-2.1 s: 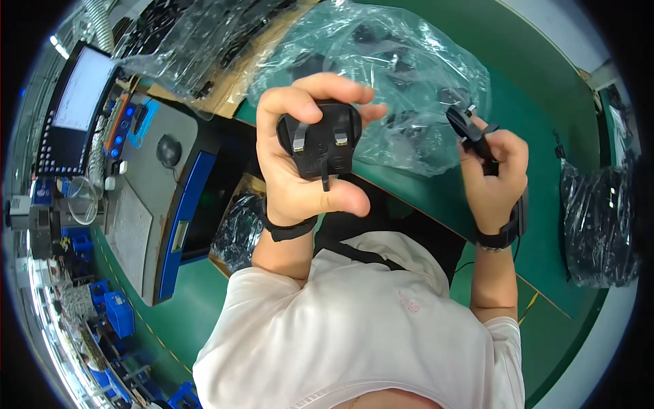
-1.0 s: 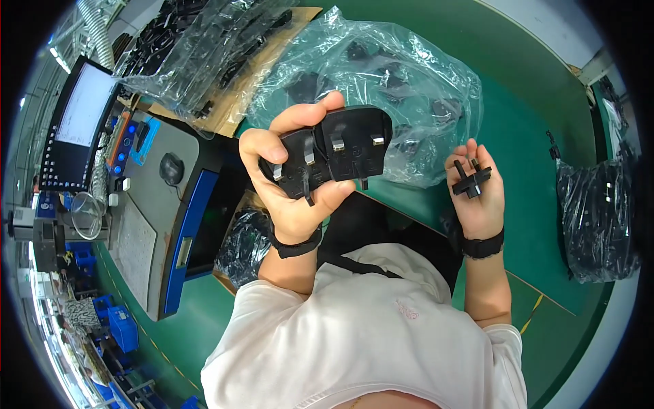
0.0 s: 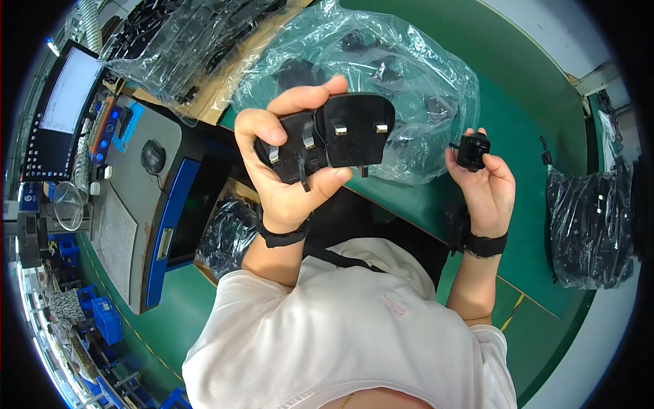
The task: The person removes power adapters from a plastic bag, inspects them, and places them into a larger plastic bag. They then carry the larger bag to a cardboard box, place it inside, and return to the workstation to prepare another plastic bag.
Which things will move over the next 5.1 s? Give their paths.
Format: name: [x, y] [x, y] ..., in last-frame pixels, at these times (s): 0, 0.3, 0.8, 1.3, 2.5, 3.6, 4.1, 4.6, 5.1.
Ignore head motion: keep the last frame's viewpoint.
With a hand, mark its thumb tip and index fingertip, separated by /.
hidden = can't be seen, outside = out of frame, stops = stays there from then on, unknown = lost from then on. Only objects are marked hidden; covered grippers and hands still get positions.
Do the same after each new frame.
black plug adapter: [292, 147] [327, 151] [373, 154] [369, 154] [267, 179] [431, 190] [466, 188] hidden hidden
black plug adapter: [358, 129] [392, 149] [413, 165] [415, 162] [325, 153] [470, 184] hidden hidden hidden
black plug adapter: [471, 151] [469, 148] [447, 143] [466, 160] [396, 118] [473, 151] hidden hidden hidden
left hand: [354, 180]/[277, 133] [376, 196]/[313, 133] [385, 188]/[373, 123] [392, 194]/[362, 125] [328, 200]/[248, 152] [462, 214]/[438, 170] [463, 243]/[488, 160] [451, 165]/[447, 130] [412, 156]/[400, 122]
right hand: [490, 151]/[480, 130] [487, 162]/[474, 117] [440, 170]/[455, 113] [470, 151]/[468, 128] [497, 97]/[399, 53] [497, 163]/[488, 138] [477, 204]/[457, 184] unknown

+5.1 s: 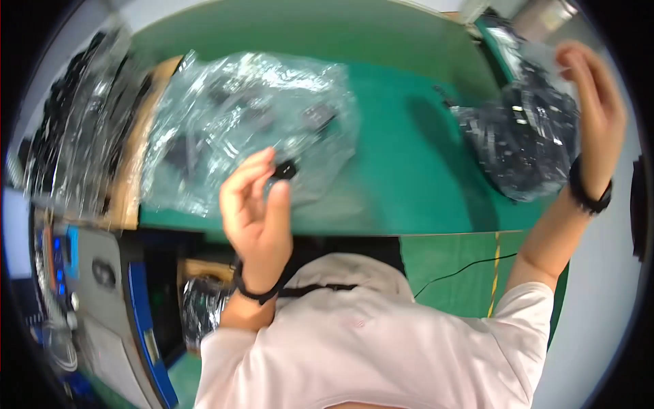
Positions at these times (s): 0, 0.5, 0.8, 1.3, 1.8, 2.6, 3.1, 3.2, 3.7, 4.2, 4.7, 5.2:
black plug adapter: hidden hidden hidden hidden hidden [322, 190] [309, 201] [306, 202] [306, 203] [303, 217] [298, 225] [312, 231]
black plug adapter: hidden hidden hidden hidden hidden [401, 173] [389, 178] [383, 178] [384, 182] [323, 173] [316, 178] [335, 187]
black plug adapter: hidden hidden hidden hidden hidden [415, 209] [416, 214] [417, 215] [420, 219] [397, 222] [387, 171] [381, 190]
clear plastic bag: [248, 131] [232, 135] [228, 138] [226, 138] [241, 133] [246, 144] stops
left hand: [288, 186]/[261, 164] [250, 171]/[241, 171] [254, 172]/[246, 170] [247, 177]/[237, 176] [259, 167]/[240, 159] [249, 170]/[345, 139] [219, 184]/[338, 152] [216, 185]/[335, 152] [283, 183]/[332, 160] [304, 173]/[326, 175] [298, 184]/[315, 178] [324, 203]/[327, 198]
right hand: [572, 58]/[563, 44] [280, 137]/[272, 104] [250, 156]/[234, 121] [269, 180]/[257, 158] [335, 131]/[337, 116] [433, 190]/[415, 172] [437, 188]/[387, 139] [441, 191]/[382, 134] [448, 195]/[371, 143] [408, 209]/[364, 147] [408, 164]/[380, 137] [363, 206]/[359, 156]

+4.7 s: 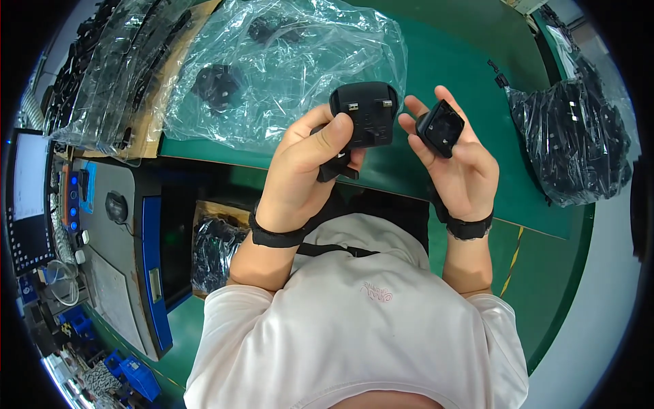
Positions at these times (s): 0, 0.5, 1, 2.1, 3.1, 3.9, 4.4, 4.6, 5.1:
black plug adapter: [334, 164] [349, 173] [368, 181] [327, 188] [281, 150] [333, 150] [327, 154] [308, 163] [316, 182]
black plug adapter: [365, 113] [384, 129] [394, 135] [351, 133] hidden hidden hidden hidden hidden
black plug adapter: [440, 129] [434, 144] [436, 140] [411, 138] [411, 110] [384, 178] [373, 179] [389, 165] [398, 169]
left hand: [343, 115]/[362, 116] [371, 141]/[373, 140] [386, 157]/[386, 151] [317, 145]/[349, 124] [344, 161]/[320, 91] [375, 162]/[392, 135] [368, 157]/[370, 122] [345, 182]/[337, 130] [280, 137]/[342, 112]
right hand: [465, 125]/[438, 92] [413, 156]/[414, 104] [405, 147]/[402, 124] [401, 150]/[385, 113] [452, 94]/[397, 60] [435, 209]/[380, 120] [376, 232]/[422, 85] [388, 221]/[447, 75] [397, 221]/[465, 78]

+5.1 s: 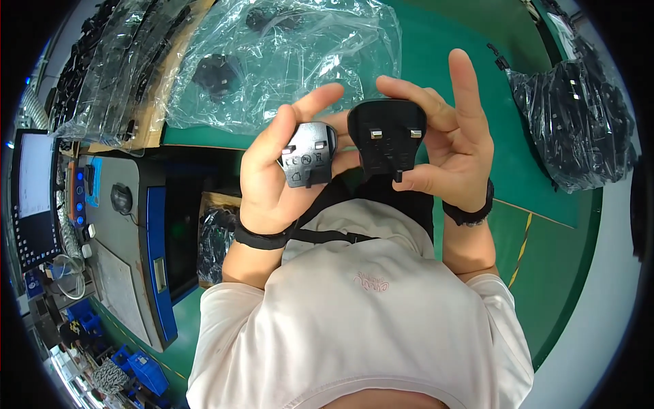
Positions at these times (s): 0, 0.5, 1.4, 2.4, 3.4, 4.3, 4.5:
black plug adapter: [308, 153] [325, 156] [325, 156] hidden hidden hidden hidden
clear plastic bag: [282, 59] [282, 59] [282, 59] [282, 59] [279, 57] [265, 57] [259, 61]
left hand: [269, 109]/[333, 86] [292, 93]/[365, 89] [300, 98]/[362, 91] [315, 153]/[310, 95] [196, 83]/[184, 79] [212, 75]/[193, 74] [213, 74]/[195, 72]
right hand: [392, 192]/[449, 42] [400, 177]/[420, 61] [396, 177]/[415, 62] unknown

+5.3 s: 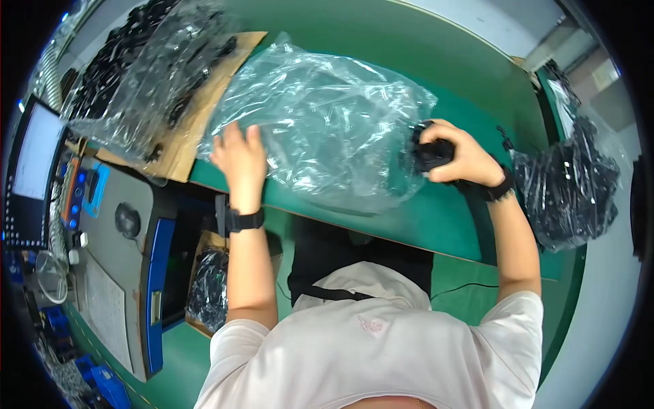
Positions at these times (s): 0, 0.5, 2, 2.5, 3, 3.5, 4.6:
black plug adapter: hidden hidden [406, 108] [402, 109] [408, 114] [401, 117] [385, 93]
black plug adapter: hidden [458, 109] [453, 112] [445, 114] [449, 122] [432, 124] [418, 92]
black plug adapter: hidden [491, 125] [467, 140] [463, 140] [477, 135] [461, 146] [468, 124]
black plug adapter: hidden [463, 138] [452, 138] [446, 139] [459, 147] [442, 155] [451, 131]
black plug adapter: hidden [477, 177] [466, 169] [462, 171] [480, 181] [476, 178] [467, 169]
clear plastic bag: [322, 125] [323, 152] [322, 162] stops
left hand: [252, 130]/[234, 121] [386, 134]/[376, 111] [395, 78]/[425, 104] [395, 80]/[421, 103] [402, 85]/[426, 108] [419, 126]/[421, 112] [414, 121]/[410, 65]
right hand: [434, 175]/[429, 144] [525, 129]/[465, 99] [461, 145]/[456, 123] [466, 141]/[454, 119] [495, 125]/[450, 118] [475, 137]/[429, 124] [483, 125]/[462, 110]

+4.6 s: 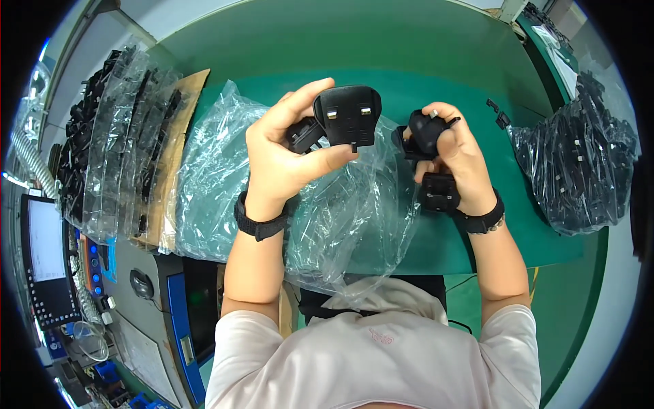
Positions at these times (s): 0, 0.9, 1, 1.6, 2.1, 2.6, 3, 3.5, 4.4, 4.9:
black plug adapter: [304, 134] [347, 166] [349, 175] [356, 181] [353, 186] [327, 169] [355, 183] [345, 169] [323, 152] [333, 160]
black plug adapter: [347, 115] [389, 171] [391, 183] [397, 197] [389, 208] [360, 167] [350, 158] [344, 136] [321, 116] [331, 126]
black plug adapter: [431, 130] [417, 128] [429, 124] [411, 137] [418, 144] [387, 117] [391, 123] [382, 108] [356, 92] [365, 103]
black plug adapter: [411, 145] [453, 115] [457, 112] [448, 120] [463, 127] [432, 131] [421, 128] [398, 141] [449, 110] [523, 100]
black plug adapter: [438, 191] hidden hidden hidden hidden hidden [452, 190] [437, 198] [462, 196] [502, 184]
left hand: [351, 154]/[327, 82] [377, 209]/[391, 137] [377, 217]/[395, 146] [377, 234]/[404, 162] [359, 249]/[400, 176] [330, 209]/[368, 127] [293, 171]/[369, 115] [288, 140]/[362, 117] [269, 120]/[330, 101] [279, 133]/[349, 114]
right hand: [448, 132]/[424, 108] [416, 143]/[420, 114] [422, 143]/[439, 111] [419, 154]/[436, 131] [418, 163]/[447, 139] [419, 160]/[433, 117] [448, 119]/[426, 117] [427, 135]/[418, 123] [477, 126]/[440, 107] [548, 134]/[514, 91]

